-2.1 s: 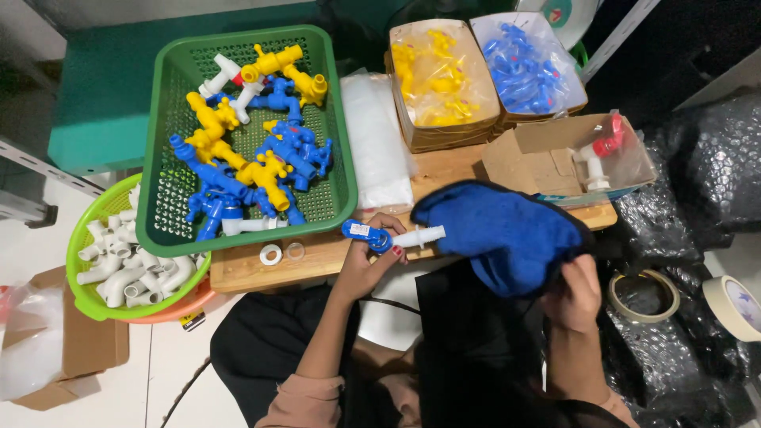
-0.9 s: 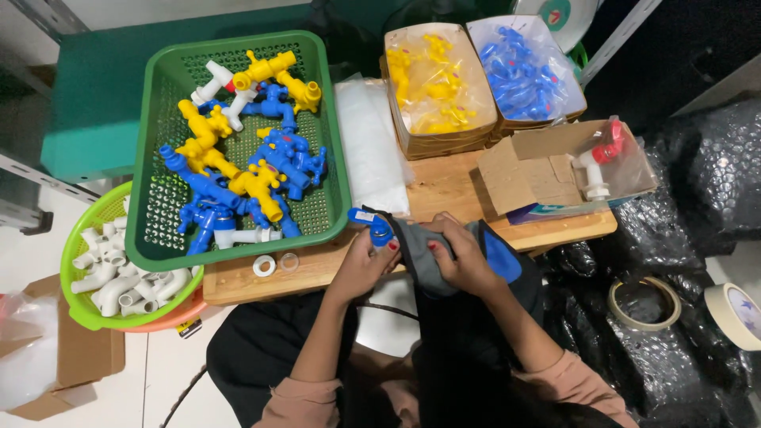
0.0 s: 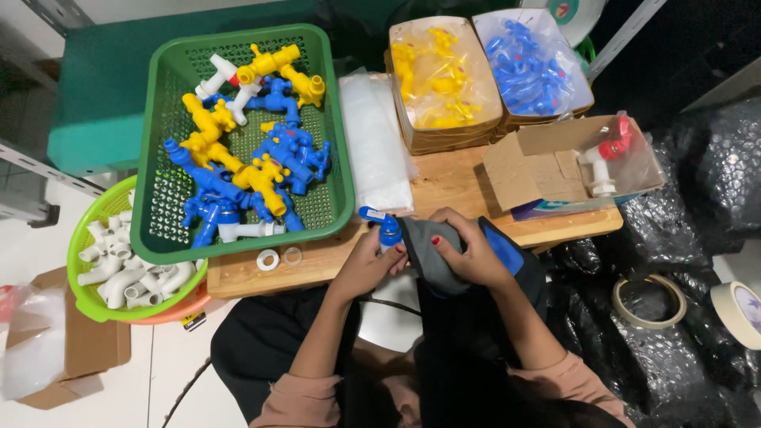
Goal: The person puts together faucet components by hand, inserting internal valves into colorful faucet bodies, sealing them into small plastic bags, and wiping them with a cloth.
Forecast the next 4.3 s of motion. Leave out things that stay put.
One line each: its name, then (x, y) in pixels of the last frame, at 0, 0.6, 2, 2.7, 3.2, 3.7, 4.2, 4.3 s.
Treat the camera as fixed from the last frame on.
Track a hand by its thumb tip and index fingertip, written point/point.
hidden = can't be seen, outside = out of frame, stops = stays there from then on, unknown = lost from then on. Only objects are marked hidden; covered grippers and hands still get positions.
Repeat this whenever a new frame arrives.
blue and gray cloth: (449, 252) (453, 253) (446, 252) (444, 247) (443, 249) (445, 245) (455, 235) (456, 232)
left hand: (409, 241)/(402, 257) (410, 256)/(404, 248) (410, 239)/(409, 240) (418, 249)/(416, 237) (399, 234)/(402, 238) (415, 248)/(413, 241) (398, 247)/(406, 234) (397, 247)/(406, 234)
right hand: (431, 235)/(430, 227) (435, 252)/(441, 237) (435, 213)/(439, 235) (440, 199)/(437, 226) (441, 228)/(446, 246) (454, 200)/(448, 223) (480, 204)/(471, 211) (471, 205)/(467, 202)

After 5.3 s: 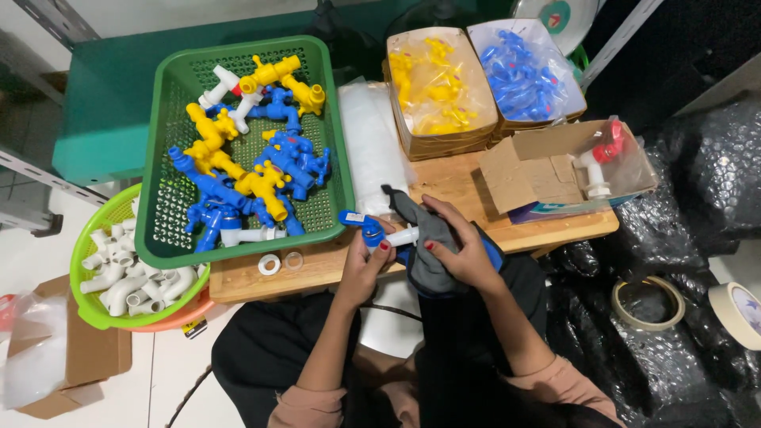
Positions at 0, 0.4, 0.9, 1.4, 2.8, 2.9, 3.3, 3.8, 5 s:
white faucet with blue handle: (380, 237) (392, 243) (386, 238) (388, 243) (414, 247) (413, 247) (397, 245) (419, 259) (397, 276)
blue and gray cloth: (439, 250) (442, 259) (440, 257) (442, 259) (443, 286) (456, 288) (464, 258) (451, 305) (467, 280)
left hand: (384, 241)/(393, 231) (405, 248)/(404, 231) (396, 238)/(400, 244) (399, 244)/(404, 247) (426, 257)/(415, 240) (427, 256)/(421, 244) (418, 247)/(416, 253) (422, 272)/(415, 258) (408, 279)/(397, 270)
right hand: (423, 242)/(423, 198) (440, 224)/(435, 238) (438, 215)/(437, 244) (430, 252)/(427, 244) (428, 220)/(432, 239) (421, 221)/(428, 243) (436, 254)/(452, 262) (434, 234)/(421, 243) (462, 194)/(463, 227)

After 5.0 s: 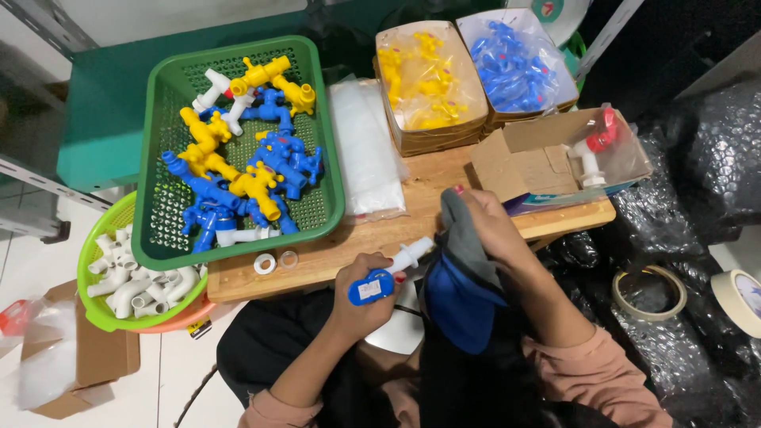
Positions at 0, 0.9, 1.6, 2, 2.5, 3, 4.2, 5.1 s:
white faucet with blue handle: (390, 271) (385, 240) (399, 233) (393, 229) (400, 248) (414, 232) (405, 229) (396, 204)
blue and gray cloth: (461, 273) (425, 261) (434, 289) (431, 284) (434, 290) (431, 280) (435, 294) (438, 280)
left hand: (402, 274)/(391, 265) (401, 244)/(393, 251) (410, 243)/(402, 231) (400, 239)/(396, 220) (409, 270)/(405, 248) (431, 244)/(413, 237) (418, 237)/(399, 246) (395, 197)/(396, 235)
right hand: (454, 188)/(455, 220) (405, 251)/(394, 223) (421, 244)/(414, 239) (404, 258)/(407, 238) (409, 270)/(424, 266) (415, 267)/(427, 258) (407, 260)/(432, 260) (407, 224)/(416, 213)

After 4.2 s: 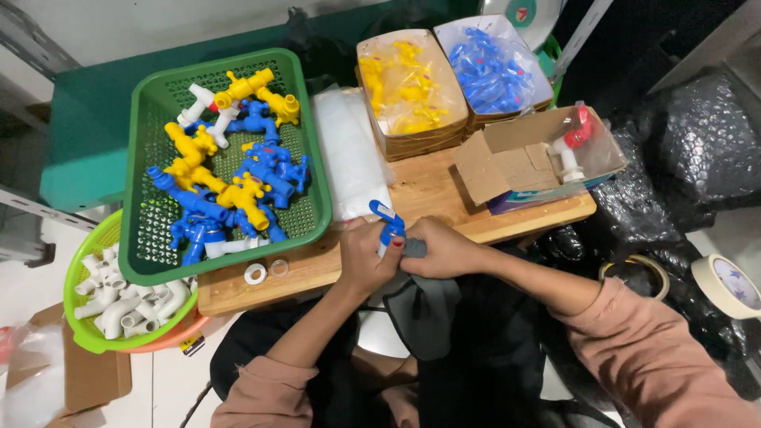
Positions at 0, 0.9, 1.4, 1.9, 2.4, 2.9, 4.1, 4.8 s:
white faucet with blue handle: (391, 232) (381, 208) (384, 228) (387, 233) (400, 274) (400, 255) (402, 214) (399, 212)
blue and gray cloth: (424, 295) (427, 281) (417, 283) (429, 276) (440, 275) (451, 274) (405, 267) (401, 261)
left hand: (404, 238)/(386, 248) (379, 200)/(383, 238) (404, 242)/(372, 246) (398, 245)/(384, 251) (417, 274)/(409, 291) (391, 268)/(404, 245) (400, 230)/(396, 225) (390, 217)/(390, 214)
right hand: (395, 263)/(420, 262) (393, 227)/(401, 216) (394, 256)/(413, 247) (404, 269)/(404, 243) (428, 257)/(435, 251) (511, 244)/(470, 213) (403, 218)/(411, 205) (412, 205)/(413, 210)

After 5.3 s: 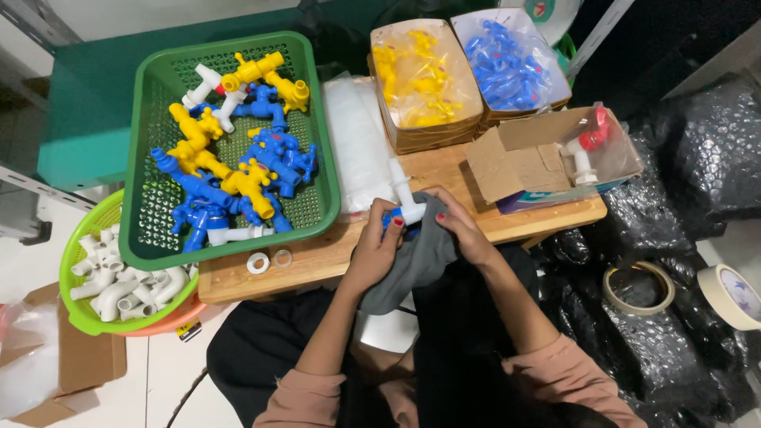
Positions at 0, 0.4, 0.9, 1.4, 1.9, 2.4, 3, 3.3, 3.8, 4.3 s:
white faucet with blue handle: (408, 209) (411, 211) (410, 207) (421, 208) (425, 204) (422, 209) (417, 207) (416, 210) (412, 222) (404, 226)
blue and gray cloth: (416, 256) (415, 261) (413, 258) (413, 266) (411, 262) (417, 259) (414, 262) (410, 275) (415, 266) (418, 263)
left hand: (399, 218)/(399, 216) (414, 229)/(408, 220) (408, 222)/(405, 214) (403, 224)/(414, 220) (403, 222)/(407, 217) (398, 218)/(405, 218) (401, 220)/(409, 216) (414, 230)/(413, 222) (415, 231)/(415, 212) (402, 225)/(408, 213)
right hand: (433, 213)/(418, 192) (431, 199)/(420, 206) (426, 215)/(424, 210) (419, 214)/(419, 216) (416, 209)/(415, 208) (424, 211)/(420, 212) (420, 220)/(424, 216) (442, 199)/(434, 223) (436, 211)/(432, 218) (457, 206)/(465, 206)

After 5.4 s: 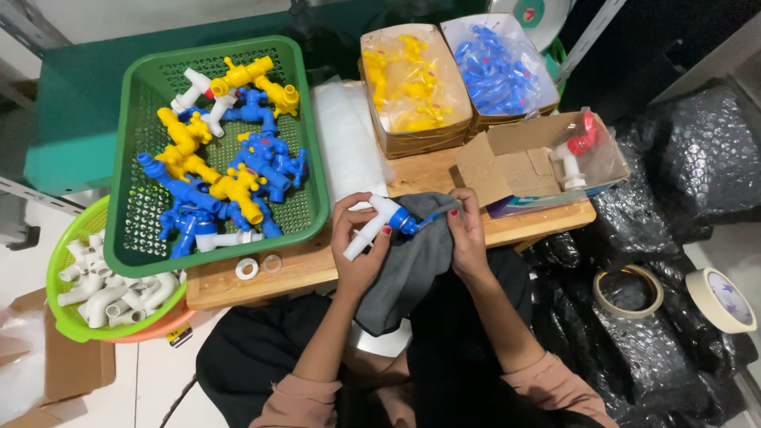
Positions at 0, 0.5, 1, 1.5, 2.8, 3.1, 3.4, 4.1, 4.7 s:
white faucet with blue handle: (391, 216) (389, 212) (391, 213) (388, 215) (389, 215) (380, 227) (384, 230) (368, 262) (364, 276)
blue and gray cloth: (410, 262) (416, 252) (409, 258) (409, 263) (410, 266) (395, 257) (398, 267) (442, 281) (441, 203)
left hand: (389, 224)/(375, 217) (389, 219)/(376, 216) (394, 220)/(384, 218) (392, 216)/(381, 215) (390, 221)/(378, 220) (396, 218)/(378, 220) (403, 224)/(385, 230) (353, 269)/(347, 259) (355, 276)/(356, 269)
right hand: (455, 207)/(452, 201) (465, 214)/(456, 211) (427, 222)/(421, 206) (428, 224)/(422, 220) (463, 199)/(445, 202) (400, 233)/(402, 196) (416, 221)/(413, 221) (476, 214)/(459, 235) (460, 170)/(446, 138)

